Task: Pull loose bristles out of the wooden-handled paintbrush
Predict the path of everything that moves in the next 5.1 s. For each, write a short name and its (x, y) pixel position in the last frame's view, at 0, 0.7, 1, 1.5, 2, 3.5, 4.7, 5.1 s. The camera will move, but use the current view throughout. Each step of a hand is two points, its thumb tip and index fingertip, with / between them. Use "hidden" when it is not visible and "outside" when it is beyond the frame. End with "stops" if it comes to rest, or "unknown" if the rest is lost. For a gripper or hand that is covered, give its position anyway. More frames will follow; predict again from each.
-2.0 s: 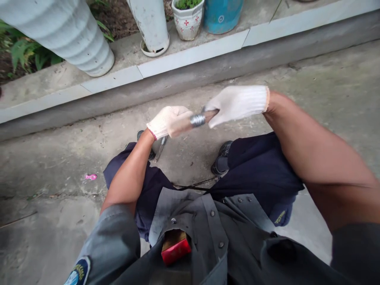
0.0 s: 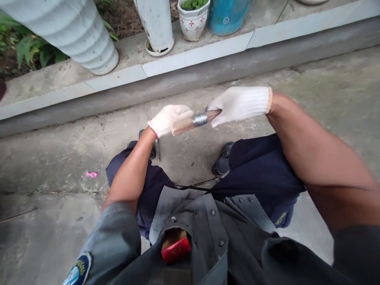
wooden brush handle wrapped with silver wire: (201, 120) (202, 116) (203, 130) (202, 82) (199, 130) (200, 128) (200, 127) (197, 101)
thin wooden stick with wire: (157, 146) (160, 147) (159, 147) (162, 148) (159, 147) (165, 146) (168, 143) (171, 145)
left hand: (191, 115)/(188, 123) (192, 119)/(190, 126) (191, 119)/(186, 127) (194, 118)/(198, 122) (188, 117)/(188, 125) (193, 121)/(189, 128) (192, 119)/(190, 126) (198, 111)/(198, 118)
right hand: (213, 125)/(217, 121) (218, 112)/(217, 114) (216, 130)/(218, 128) (212, 92)/(217, 89) (212, 130)/(215, 128) (214, 131)/(216, 127) (216, 129)/(215, 127) (208, 110)/(211, 109)

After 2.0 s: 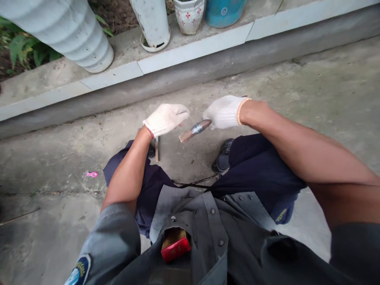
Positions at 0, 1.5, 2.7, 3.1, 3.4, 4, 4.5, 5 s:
wooden brush handle wrapped with silver wire: (198, 127) (198, 126) (198, 125) (195, 98) (199, 85) (199, 127) (197, 86) (203, 132)
thin wooden stick with wire: (157, 146) (163, 145) (166, 142) (169, 144) (165, 146) (166, 145) (162, 147) (163, 146)
left hand: (186, 115)/(186, 123) (191, 119)/(187, 126) (190, 117)/(188, 124) (196, 108)/(197, 115) (198, 116)/(202, 118) (194, 117)/(189, 125) (201, 117)/(204, 121) (195, 119)/(193, 127)
right hand: (211, 127)/(214, 125) (213, 128)/(215, 125) (214, 126)/(214, 124) (206, 108)/(209, 106) (213, 91)/(214, 90) (216, 128)/(215, 127) (212, 89)/(211, 90) (221, 130)/(220, 129)

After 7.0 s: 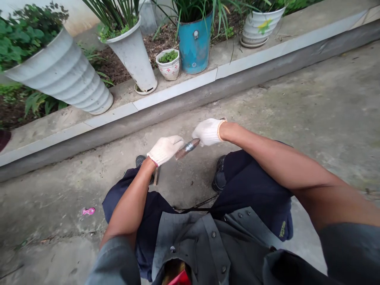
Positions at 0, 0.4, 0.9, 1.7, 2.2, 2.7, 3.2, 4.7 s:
wooden brush handle wrapped with silver wire: (189, 146) (183, 119) (190, 142) (183, 121) (191, 151) (181, 121) (189, 150) (180, 129)
left hand: (182, 143)/(181, 150) (184, 140)/(184, 149) (182, 144)/(180, 153) (186, 141)/(185, 151) (183, 145)/(182, 151) (186, 141)/(187, 146) (183, 147)/(182, 153) (182, 138)/(183, 146)
right hand: (203, 144)/(201, 143) (192, 129)/(195, 126) (201, 138)/(200, 139) (198, 122)/(197, 122) (205, 150)/(204, 149) (192, 125)/(194, 124) (201, 146)/(200, 146) (190, 136)/(193, 134)

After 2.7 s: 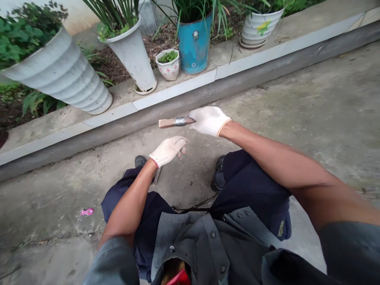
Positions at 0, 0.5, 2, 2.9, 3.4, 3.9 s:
wooden brush handle wrapped with silver wire: (180, 121) (188, 150) (179, 129) (186, 145) (186, 126) (185, 140)
left hand: (185, 141)/(187, 146) (183, 147)/(181, 154) (182, 138)/(183, 146) (184, 143)/(182, 149) (183, 143)/(184, 150) (181, 140)/(179, 149)
right hand: (192, 125)/(193, 124) (201, 146)/(199, 147) (190, 136)/(192, 134) (199, 148)/(199, 145) (200, 126)/(198, 126) (197, 143)/(198, 140)

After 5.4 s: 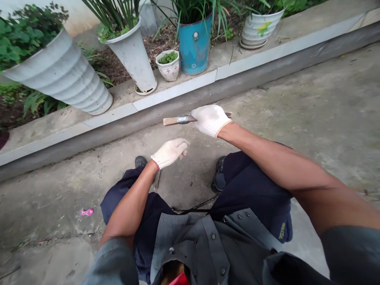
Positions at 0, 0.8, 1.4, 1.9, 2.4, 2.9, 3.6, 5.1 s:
wooden brush handle wrapped with silver wire: (183, 120) (180, 123) (192, 155) (179, 115) (190, 152) (179, 118) (192, 159) (183, 124)
left hand: (186, 144)/(190, 148) (185, 141)/(184, 150) (181, 145)/(181, 151) (183, 141)/(182, 150) (182, 145)/(181, 152) (183, 139)/(182, 149) (179, 146)/(178, 151) (185, 146)/(184, 154)
right hand: (195, 120)/(195, 121) (191, 131)/(195, 129) (205, 153)/(204, 151) (189, 124)/(193, 124) (202, 149)/(201, 149) (190, 127)/(193, 125) (208, 157)/(208, 154) (198, 124)/(197, 125)

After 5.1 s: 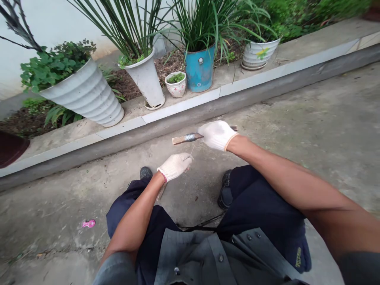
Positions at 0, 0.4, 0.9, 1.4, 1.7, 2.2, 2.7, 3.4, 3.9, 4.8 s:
wooden brush handle wrapped with silver wire: (190, 137) (194, 160) (189, 139) (196, 144) (198, 160) (192, 141) (197, 147) (190, 137) (194, 149) (193, 136)
left hand: (192, 159)/(190, 167) (184, 155)/(183, 163) (190, 153)/(188, 165) (190, 157)/(189, 163) (188, 157)/(188, 163) (192, 156)/(193, 163) (190, 158)/(189, 165) (188, 151)/(188, 161) (187, 156)/(186, 163) (189, 158)/(189, 165)
right hand: (204, 137)/(204, 138) (208, 159)/(207, 157) (195, 147)/(201, 143) (209, 139)/(208, 140) (211, 160)/(209, 158) (202, 146)/(205, 144) (209, 143)/(208, 143) (198, 144)/(204, 141) (208, 149)/(205, 147) (205, 139)/(206, 138)

